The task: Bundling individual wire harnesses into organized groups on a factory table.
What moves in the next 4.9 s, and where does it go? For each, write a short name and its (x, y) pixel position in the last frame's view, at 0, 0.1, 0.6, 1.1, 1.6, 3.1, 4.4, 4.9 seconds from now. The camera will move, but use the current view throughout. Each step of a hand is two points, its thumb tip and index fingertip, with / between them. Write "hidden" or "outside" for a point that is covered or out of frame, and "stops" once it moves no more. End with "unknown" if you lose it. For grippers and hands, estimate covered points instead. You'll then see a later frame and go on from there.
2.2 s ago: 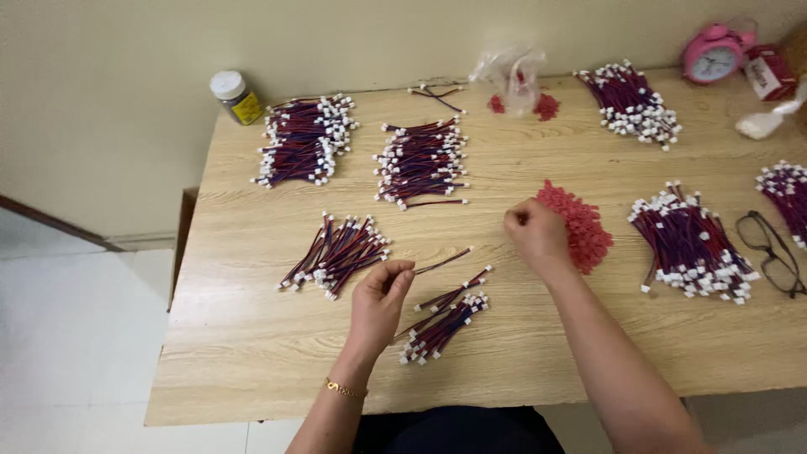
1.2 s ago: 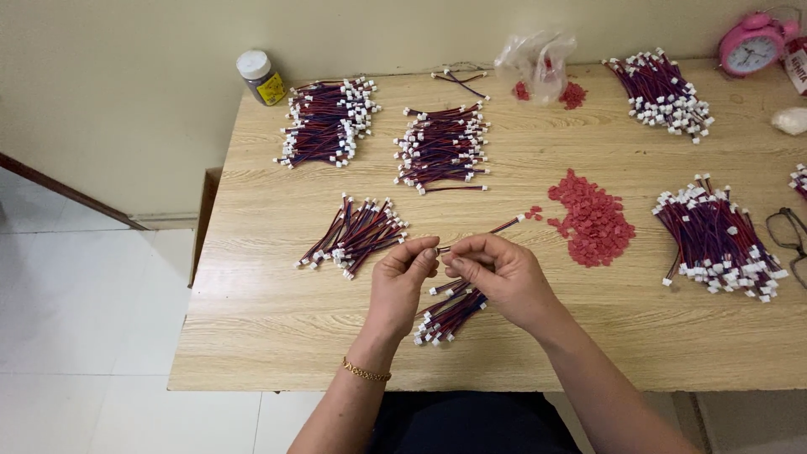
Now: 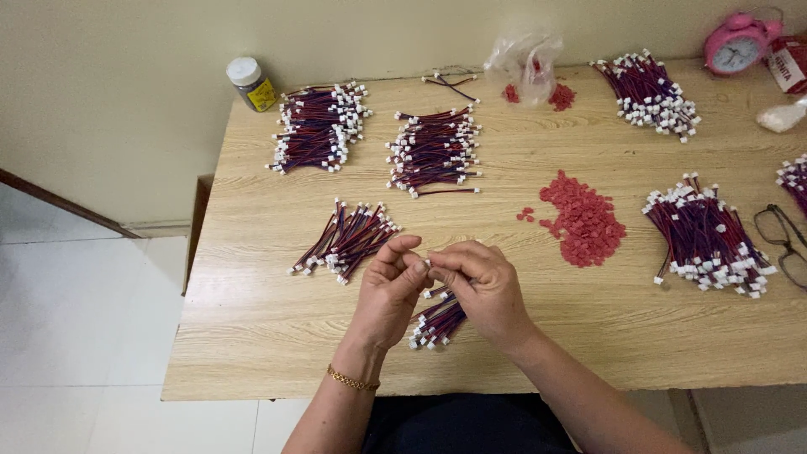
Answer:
red and blue wire harness with white connectors: (435, 261) (434, 260) (454, 258) (353, 241) hidden hidden hidden hidden
red and blue wire harness with white connectors: (459, 281) (459, 281) (459, 281) (459, 281) (461, 278) (472, 238) (460, 270) (460, 275)
small red plastic clip: hidden hidden hidden hidden hidden (442, 257) (439, 271) (441, 277)
left hand: (425, 263)/(418, 241) (420, 261)/(413, 237) (434, 278)/(431, 253) (357, 257)/(354, 245) (430, 291)/(427, 276) (442, 265)/(433, 252) (436, 271)/(427, 251) (437, 281)/(429, 254)
right hand: (431, 266)/(428, 259) (428, 271)/(423, 260) (429, 277)/(430, 272) (520, 225)/(524, 215) (515, 221)/(519, 213) (442, 261)/(443, 253) (437, 272)/(434, 264) (439, 281)/(434, 275)

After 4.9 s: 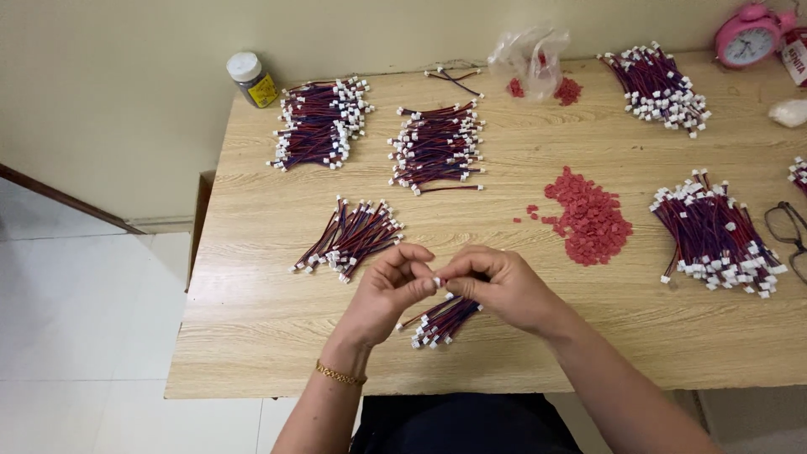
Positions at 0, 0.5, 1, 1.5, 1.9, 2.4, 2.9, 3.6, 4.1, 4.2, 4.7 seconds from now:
red and blue wire harness with white connectors: (462, 279) (438, 255) hidden hidden hidden hidden hidden hidden hidden hidden hidden
red and blue wire harness with white connectors: (476, 274) (476, 274) (476, 274) (480, 286) (456, 250) (453, 247) (480, 244) (461, 267) (467, 293) (469, 292) (364, 236)
small red plastic clip: (516, 219) (516, 219) (508, 224) (502, 228) (488, 241) (462, 253) (456, 258) hidden hidden hidden hidden
left hand: (438, 285)/(431, 257) (418, 265)/(416, 245) (433, 288)/(430, 271) (447, 291)/(445, 288) (428, 255)/(428, 248) (427, 252)/(425, 240) (434, 254)/(433, 244) (442, 270)/(434, 246) (446, 305)/(447, 276) (447, 303)/(450, 275) (346, 252)/(348, 244)
right hand: (440, 285)/(435, 279) (455, 261)/(456, 241) (507, 220)/(515, 220) (501, 231)/(501, 227) (494, 237)/(486, 237) (464, 257)/(462, 244) (456, 262)/(454, 247) (442, 271)/(435, 265) (444, 308)/(443, 302) (443, 302)/(446, 297) (529, 220)/(537, 212)

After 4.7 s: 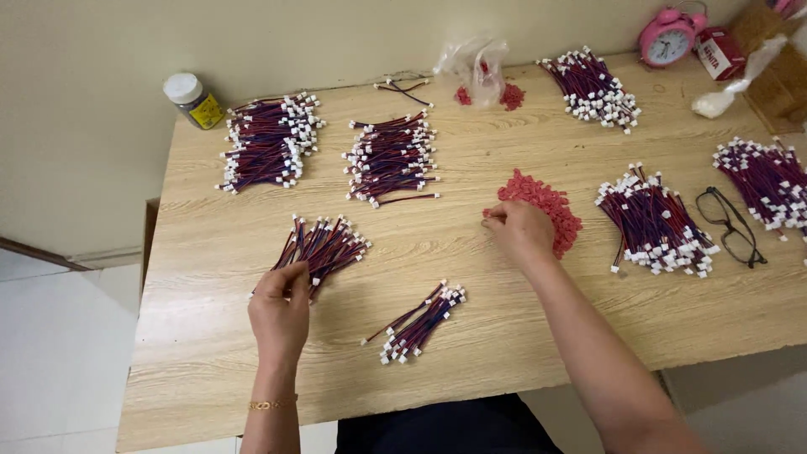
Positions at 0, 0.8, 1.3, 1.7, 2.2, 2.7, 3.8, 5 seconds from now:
red and blue wire harness with white connectors: (405, 315) (402, 309) (400, 281) (410, 279) (412, 280) (414, 283) (428, 257) (418, 286)
small red plastic clip: hidden hidden hidden hidden hidden hidden (395, 277) (397, 301)
left hand: (303, 273)/(304, 266) (365, 331)/(364, 328) (366, 303)/(363, 290) (379, 300)/(377, 288) (381, 300)/(380, 289) (384, 302)/(383, 292) (387, 280)/(382, 264) (393, 299)/(384, 274)
right hand: (485, 224)/(492, 216) (481, 205)/(484, 200) (469, 192)/(470, 194) (467, 192)/(470, 189) (480, 186)/(481, 190) (475, 206)/(478, 205) (404, 287)/(394, 272) (395, 305)/(391, 298)

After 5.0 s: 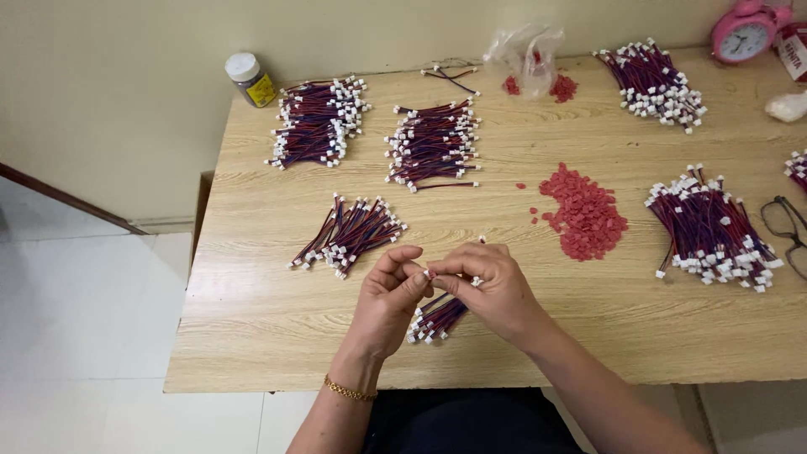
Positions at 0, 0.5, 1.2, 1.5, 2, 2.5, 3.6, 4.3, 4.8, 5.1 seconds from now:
red and blue wire harness with white connectors: (454, 261) (460, 271) (463, 281) (474, 283) (473, 294) (461, 282) hidden hidden hidden hidden
red and blue wire harness with white connectors: hidden hidden hidden hidden hidden hidden (442, 297) (446, 285) (439, 265) (450, 268)
small red plastic clip: (431, 275) (440, 281) (444, 290) (451, 297) (460, 307) hidden hidden hidden hidden hidden
left hand: (427, 275)/(419, 251) (439, 286)/(431, 257) (439, 290)/(433, 262) (448, 299)/(442, 268) (453, 307)/(452, 275) (452, 316)/(460, 286) (420, 307)/(415, 300) (402, 305)/(410, 304) (422, 288)/(422, 282) (419, 272)/(424, 266)
right hand: (429, 279)/(426, 272) (440, 288)/(439, 277) (443, 293)/(439, 290) (454, 301)/(451, 303) (462, 315)/(454, 309) (447, 312)/(456, 313) (523, 177)/(526, 178) (528, 192)/(531, 190) (545, 204)/(540, 201) (534, 208)/(532, 203)

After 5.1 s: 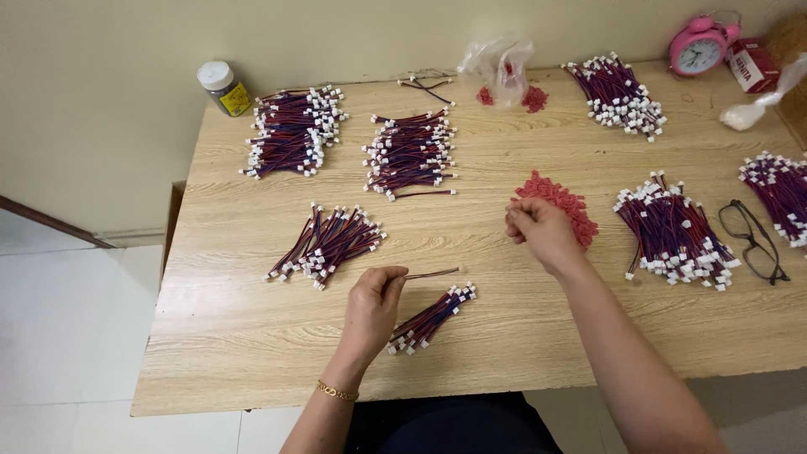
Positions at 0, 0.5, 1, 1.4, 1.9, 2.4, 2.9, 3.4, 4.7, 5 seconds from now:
red and blue wire harness with white connectors: (431, 274) (439, 272) (456, 268) (460, 272) (465, 271) (455, 270) (448, 267) (452, 248) (445, 273) (444, 289)
small red plastic clip: (509, 211) (488, 232) (458, 262) (450, 265) (440, 259) (442, 262) (450, 253) (426, 263) (424, 271) hidden
left hand: (401, 278)/(406, 272) (416, 281)/(421, 272) (447, 272)/(451, 265) (447, 274)/(450, 270) (437, 265)/(441, 261) (439, 268)/(441, 264) (426, 263)/(426, 254) (407, 262)/(405, 252) (417, 272)/(411, 253) (422, 299)/(419, 269)
right hand: (512, 213)/(509, 208) (492, 235)/(488, 229) (457, 260)/(458, 245) (454, 262)/(451, 252) (491, 245)/(490, 238) (446, 262)/(444, 258) (451, 252)/(446, 245) (428, 265)/(422, 254) (425, 274)/(420, 267) (424, 302)/(421, 295)

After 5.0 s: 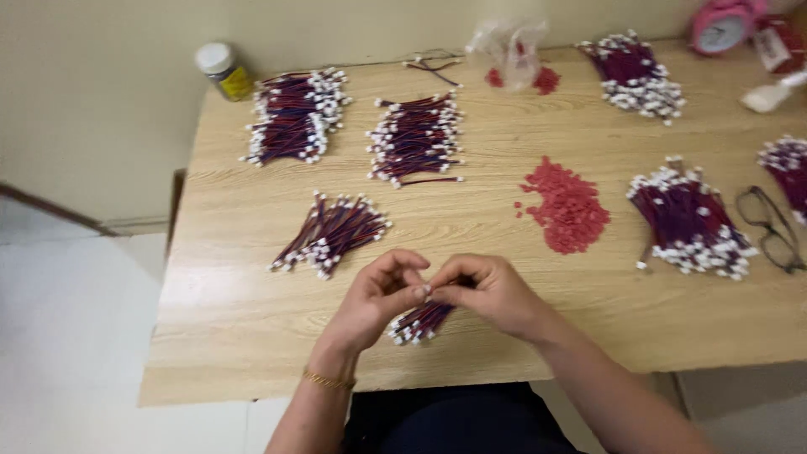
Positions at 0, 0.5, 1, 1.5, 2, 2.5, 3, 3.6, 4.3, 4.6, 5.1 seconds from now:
red and blue wire harness with white connectors: (450, 284) (425, 256) hidden hidden hidden hidden hidden hidden hidden hidden hidden
red and blue wire harness with white connectors: hidden hidden hidden (433, 286) (424, 278) (409, 238) (295, 252) (317, 241) (449, 230) (441, 257) (442, 264)
small red plastic clip: hidden hidden hidden hidden hidden (468, 223) (352, 286) (377, 271) (418, 247) (422, 257) (424, 263)
left hand: (428, 294)/(424, 263) (390, 263)/(390, 248) (389, 311)/(386, 285) (407, 308)/(404, 293) (393, 291)/(393, 280) (389, 264)/(385, 253) (283, 270)/(280, 263) (308, 264)/(308, 254) (404, 249)/(395, 229) (417, 257)/(407, 235) (417, 263)/(409, 238)
right hand: (430, 298)/(427, 290) (472, 240)/(460, 229) (514, 216)/(520, 216) (508, 212)/(514, 209) (509, 212)/(508, 204) (471, 228)/(471, 218) (375, 287)/(373, 277) (359, 282)/(357, 277) (413, 247)/(416, 238) (424, 258)/(417, 253) (426, 265)/(416, 259)

